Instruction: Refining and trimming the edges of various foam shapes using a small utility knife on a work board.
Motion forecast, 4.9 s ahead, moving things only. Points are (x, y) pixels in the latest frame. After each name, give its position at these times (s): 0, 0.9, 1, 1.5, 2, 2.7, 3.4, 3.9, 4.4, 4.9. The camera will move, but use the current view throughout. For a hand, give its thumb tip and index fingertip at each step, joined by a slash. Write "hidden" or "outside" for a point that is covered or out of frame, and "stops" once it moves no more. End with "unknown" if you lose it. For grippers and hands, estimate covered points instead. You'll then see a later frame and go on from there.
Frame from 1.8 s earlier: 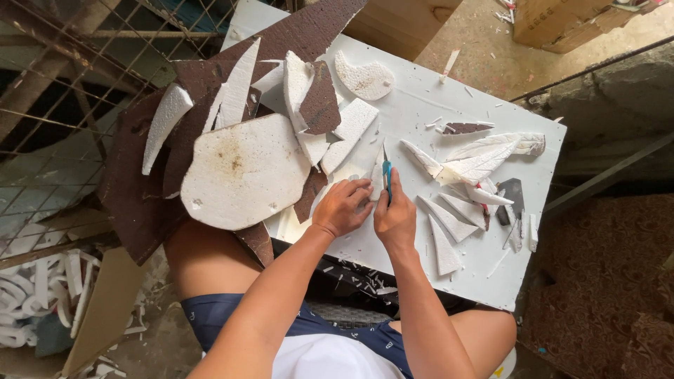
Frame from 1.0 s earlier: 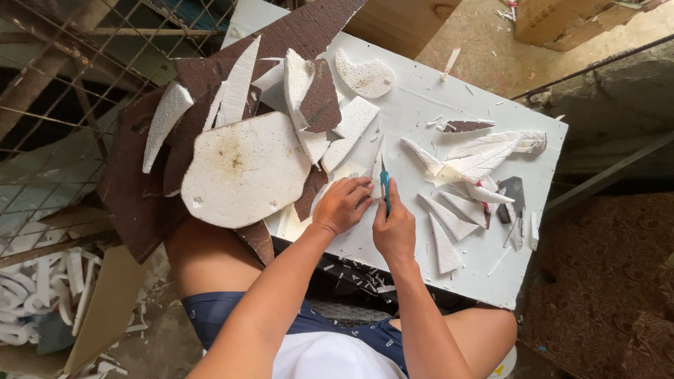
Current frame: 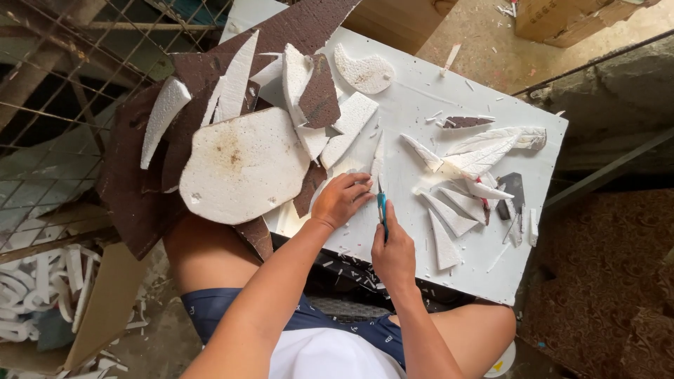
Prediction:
blue utility knife: (382, 206) (381, 226) (383, 233) (392, 168) (391, 168) (388, 173) (387, 206) (386, 225) (401, 195) (397, 178)
right hand: (381, 227)/(389, 201) (380, 250)/(386, 223) (383, 256)/(390, 230) (394, 189)/(399, 167) (393, 188)/(396, 166) (390, 193)/(394, 169) (387, 226)/(390, 201) (389, 246)/(390, 220) (396, 214)/(406, 189) (374, 193)/(404, 171)

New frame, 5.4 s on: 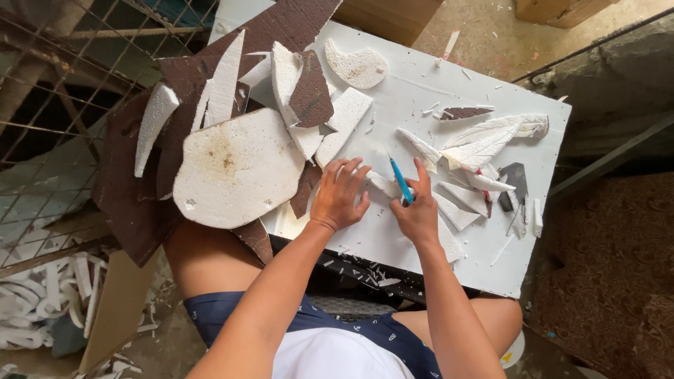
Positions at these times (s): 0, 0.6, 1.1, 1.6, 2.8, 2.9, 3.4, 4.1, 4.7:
blue utility knife: (399, 177) (401, 158) (394, 151) (392, 145) (384, 173) (384, 172) (384, 175) (385, 188) (384, 199)
small tapered white foam piece: (382, 184) (379, 167) (374, 166) stops
right hand: (396, 203)/(417, 160) (383, 173)/(405, 154) (379, 169)/(400, 148) (379, 163)/(398, 146) (385, 189)/(391, 170) (386, 189)/(391, 171) (387, 192)/(391, 172) (386, 204)/(390, 184) (384, 215)/(390, 195)

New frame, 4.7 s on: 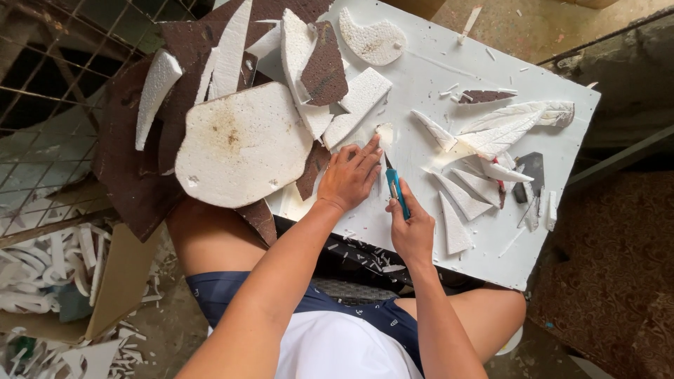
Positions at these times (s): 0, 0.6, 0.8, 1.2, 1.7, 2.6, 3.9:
blue utility knife: (394, 184) (393, 197) (392, 202) (391, 213) (404, 229) (388, 161) (386, 183)
right hand: (393, 201)/(400, 180) (391, 214)/(398, 193) (391, 220)/(398, 199) (391, 229)/(397, 207) (402, 249)/(411, 224) (387, 183)/(394, 155) (387, 213)/(394, 181)

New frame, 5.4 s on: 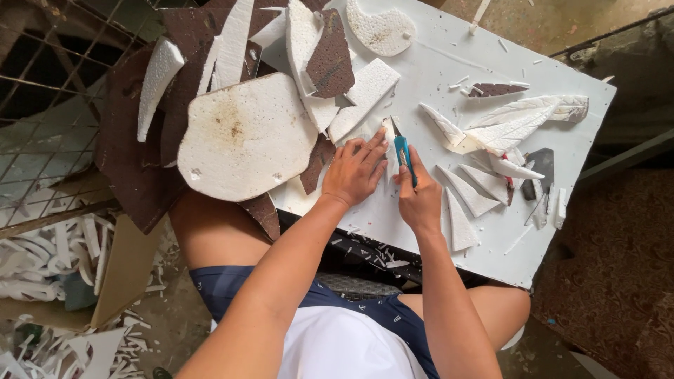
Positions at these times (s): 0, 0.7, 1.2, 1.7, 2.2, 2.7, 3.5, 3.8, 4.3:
blue utility knife: (402, 152) (402, 177) (400, 194) (399, 208) (421, 207) (435, 208) (412, 154) (409, 152) (406, 155)
small tapered white foam piece: (389, 146) (390, 147) (389, 148) (390, 148) (389, 149) (403, 143) (387, 151) stops
left hand: (385, 162)/(386, 145) (385, 163)/(386, 145) (384, 162)/(385, 145) (384, 162)/(385, 145) (370, 160)/(381, 139) (396, 155)/(385, 145) (379, 178)/(376, 154) stops
right hand: (406, 167)/(410, 148) (405, 191)/(409, 173) (403, 210)/(407, 190) (402, 223)/(405, 204) (417, 221)/(420, 209) (430, 224)/(436, 207) (413, 175)/(420, 150) (410, 174)/(417, 149) (407, 174)/(413, 150)

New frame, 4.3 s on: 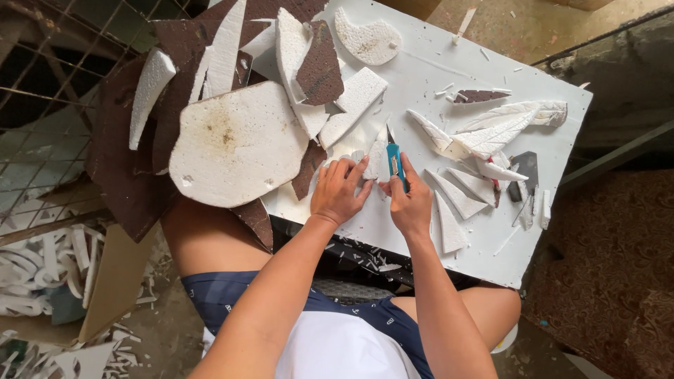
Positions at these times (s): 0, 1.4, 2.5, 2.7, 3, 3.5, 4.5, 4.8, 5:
blue utility knife: (395, 160) (397, 195) (415, 188) (419, 156) (414, 146) (417, 150) (391, 157) (406, 164) (403, 156)
right hand: (397, 178)/(402, 155) (400, 214)/(404, 187) (402, 205)/(407, 194) (392, 165)/(406, 168) (385, 157)/(398, 158) (389, 159)/(403, 163) (391, 170)/(400, 151) (396, 174)/(402, 162) (387, 169)/(397, 163)

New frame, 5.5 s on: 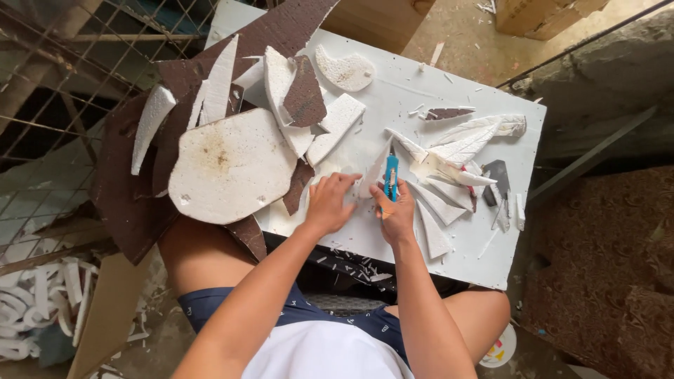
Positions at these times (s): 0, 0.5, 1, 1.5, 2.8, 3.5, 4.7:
blue utility knife: (391, 173) (392, 172) (404, 207) (391, 192) (391, 185) (373, 184) (371, 187)
small tapered white foam piece: (374, 174) (369, 175) (364, 169) (368, 158) (364, 164) (362, 155) (363, 156)
left hand: (355, 206)/(360, 179) (360, 189)/(356, 185) (360, 186)/(356, 183) (364, 176)/(361, 169) (370, 194)/(366, 178) (364, 184)/(363, 168) (354, 184)/(363, 171)
right hand: (372, 186)/(384, 178) (376, 183)/(383, 177) (392, 215)/(395, 216) (386, 217)/(398, 189) (386, 206)/(398, 179) (374, 205)/(378, 176) (374, 210)/(376, 178)

